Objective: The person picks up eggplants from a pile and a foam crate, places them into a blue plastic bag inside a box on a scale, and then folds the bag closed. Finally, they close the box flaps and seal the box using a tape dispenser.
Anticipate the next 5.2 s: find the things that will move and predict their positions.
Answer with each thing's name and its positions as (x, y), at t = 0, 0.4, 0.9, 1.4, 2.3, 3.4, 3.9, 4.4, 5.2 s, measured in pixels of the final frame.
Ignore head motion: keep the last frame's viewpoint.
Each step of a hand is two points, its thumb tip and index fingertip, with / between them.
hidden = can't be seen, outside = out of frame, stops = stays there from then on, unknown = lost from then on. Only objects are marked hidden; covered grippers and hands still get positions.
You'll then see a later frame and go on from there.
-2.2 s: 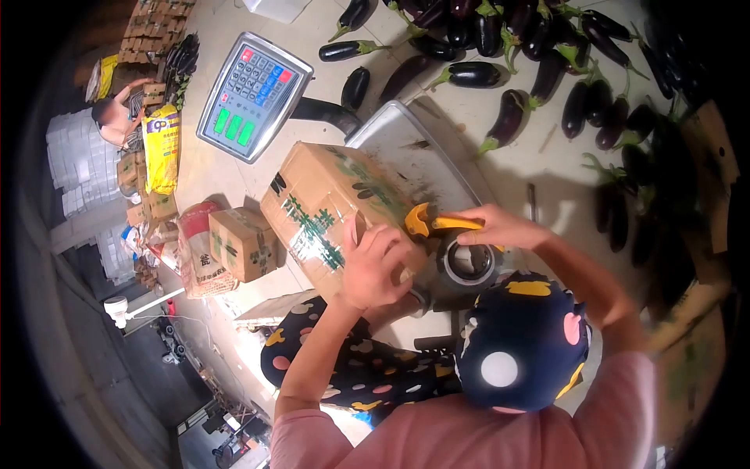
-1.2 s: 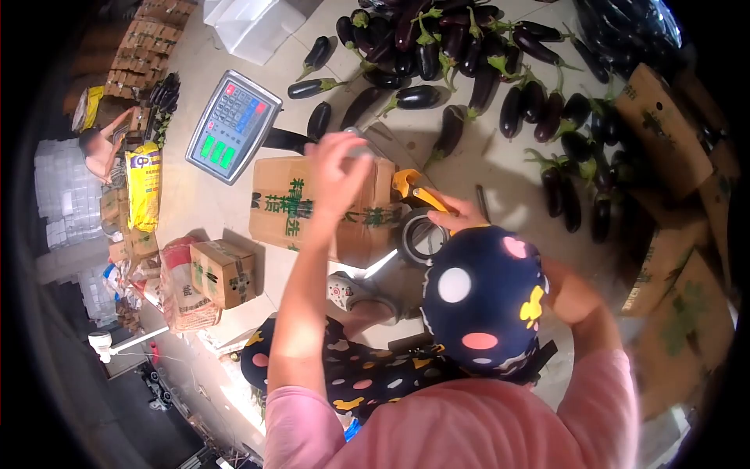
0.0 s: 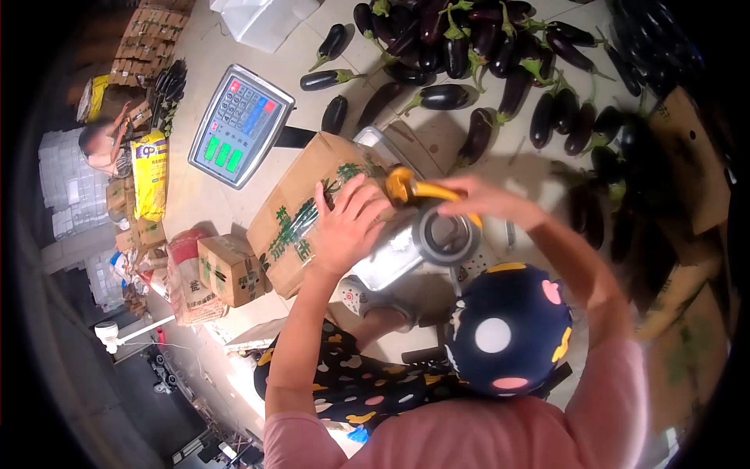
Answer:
cardboard box with green print: (316, 211) (331, 211) (321, 235) (324, 243) (327, 232) (340, 230) (324, 242) (323, 238) (333, 222)
yellow tape dispenser: (438, 216) (425, 245) (389, 193) (362, 178) (430, 240) (450, 283) (405, 197) (405, 194) (444, 224)
left hand: (380, 224)/(383, 207) (299, 209)/(296, 189) (291, 290)/(278, 276) (380, 313)/(369, 280) (387, 277)/(377, 247) (260, 201)/(256, 196) (284, 284)/(267, 278) (379, 265)/(387, 258) (384, 211)/(385, 195)
right hand: (438, 213)/(423, 185) (434, 258)/(427, 222) (392, 194)/(387, 167) (350, 160)/(348, 162) (418, 225)/(410, 216) (455, 281)/(437, 246) (397, 188)/(385, 169) (399, 181)/(389, 169) (432, 221)/(415, 206)

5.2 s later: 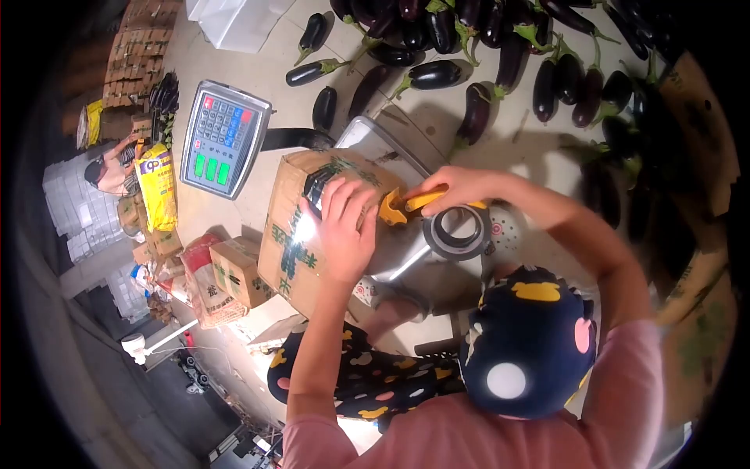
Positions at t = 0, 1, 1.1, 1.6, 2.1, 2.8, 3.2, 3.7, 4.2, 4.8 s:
cardboard box with green print: (326, 225) (329, 216) (331, 221) (325, 228) (327, 230) (317, 254) stops
yellow tape dispenser: (441, 218) (441, 208) (444, 200) (447, 226) (453, 215) (281, 256) (273, 315) (254, 354) (287, 317) (339, 316)
left hand: (372, 211)/(371, 195) (370, 207)/(373, 192) (371, 205)/(373, 190) (333, 152)/(329, 149) (349, 181)/(341, 171) (265, 283)/(249, 269) (263, 312)/(263, 295) (244, 313)/(254, 306) (239, 247)/(248, 249) (246, 221)/(254, 226)
right hand: (426, 216)/(408, 200) (417, 202)/(402, 193) (418, 205)/(405, 200) (452, 205)/(425, 199) (467, 191)/(444, 192) (274, 275)/(242, 202) (289, 326)/(245, 298) (285, 356)/(243, 360) (323, 339)/(279, 323) (363, 341)/(329, 320)

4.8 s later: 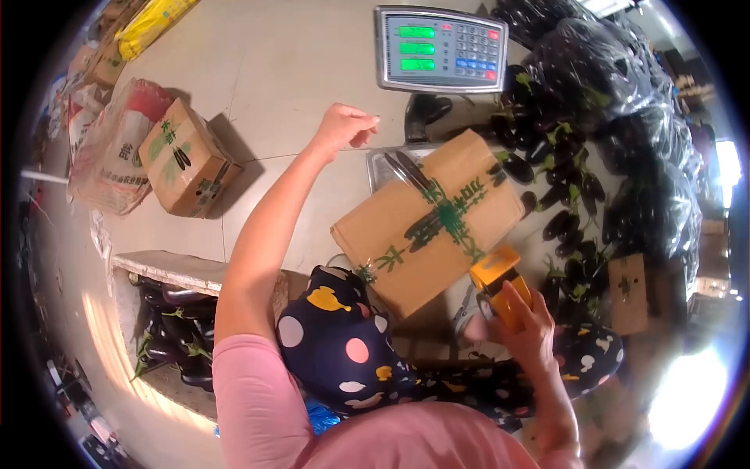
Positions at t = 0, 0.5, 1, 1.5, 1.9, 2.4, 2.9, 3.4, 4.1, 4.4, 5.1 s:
cardboard box with green print: (428, 223) (428, 223) (433, 225) (412, 220) (451, 205) (549, 261) (555, 260) (561, 269) (512, 232) (553, 275) (532, 249)
yellow tape dispenser: (502, 287) (490, 286) (483, 286) (484, 278) (512, 225) (514, 199) (510, 216) (490, 322) (494, 251) (506, 223) (450, 303)
left hand: (378, 119)/(373, 131) (393, 159)/(391, 169) (414, 158)/(421, 143) (361, 203)/(372, 212) (378, 221)/(390, 250) (538, 301)/(544, 270) (542, 306)/(558, 302) (544, 303)/(560, 298) (477, 212)/(476, 156) (525, 312)/(568, 286) (525, 259)/(548, 240)
right hand: (501, 320)/(509, 286) (493, 318)/(498, 284) (475, 313)/(487, 288) (475, 303)/(490, 278) (517, 236)/(518, 197) (536, 181)/(518, 178) (528, 203)/(510, 206) (515, 310)/(499, 295) (521, 236)/(505, 227) (526, 206)/(510, 202) (472, 295)/(465, 277)

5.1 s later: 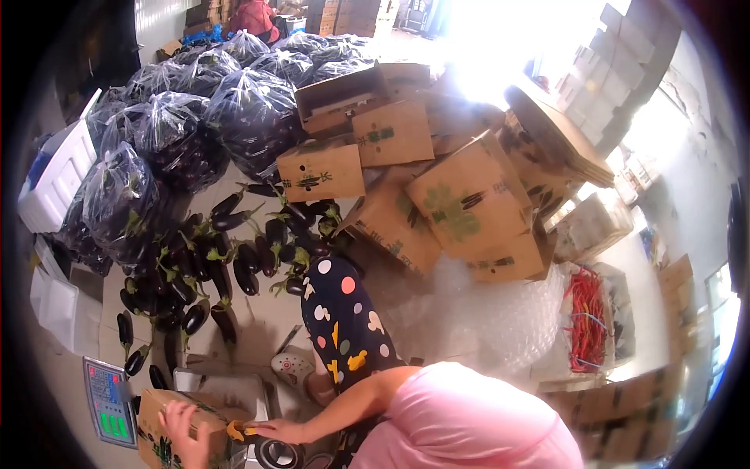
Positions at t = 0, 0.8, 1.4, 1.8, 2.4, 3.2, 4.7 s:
cardboard box with green print: (187, 430) (173, 440) (177, 436) (178, 439) (181, 440) (179, 448) (177, 424)
yellow tape dispenser: (267, 446) (208, 398) (269, 445) (234, 414) (260, 455) (249, 436) (310, 466)
left hand: (199, 427)/(184, 408) outside/(169, 464) (212, 463)/(172, 463) (224, 462)/(196, 460) (206, 461)/outside (202, 467)/outside outside/(234, 458)
right hand: (259, 431)/(251, 426) (195, 384)/(196, 382) (257, 430)/(253, 426) (230, 399)/(225, 393) (241, 450)/(244, 450) (230, 437)/(232, 436) (276, 465)/(274, 463)

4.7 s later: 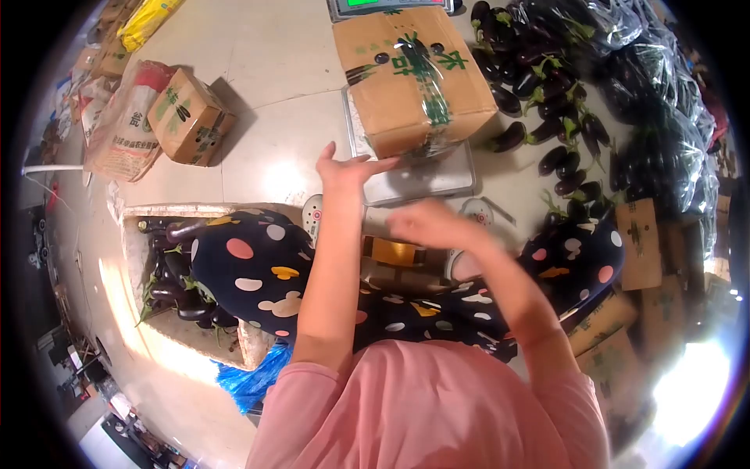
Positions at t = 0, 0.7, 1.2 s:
cardboard box with green print: (412, 82) (419, 79) (447, 165)
left hand: (340, 143)/(372, 156) (353, 173)/(372, 170) (382, 182)/(417, 177)
right hand: (401, 229)/(398, 222) (405, 20)/(409, 4) (509, 107)/(490, 102)

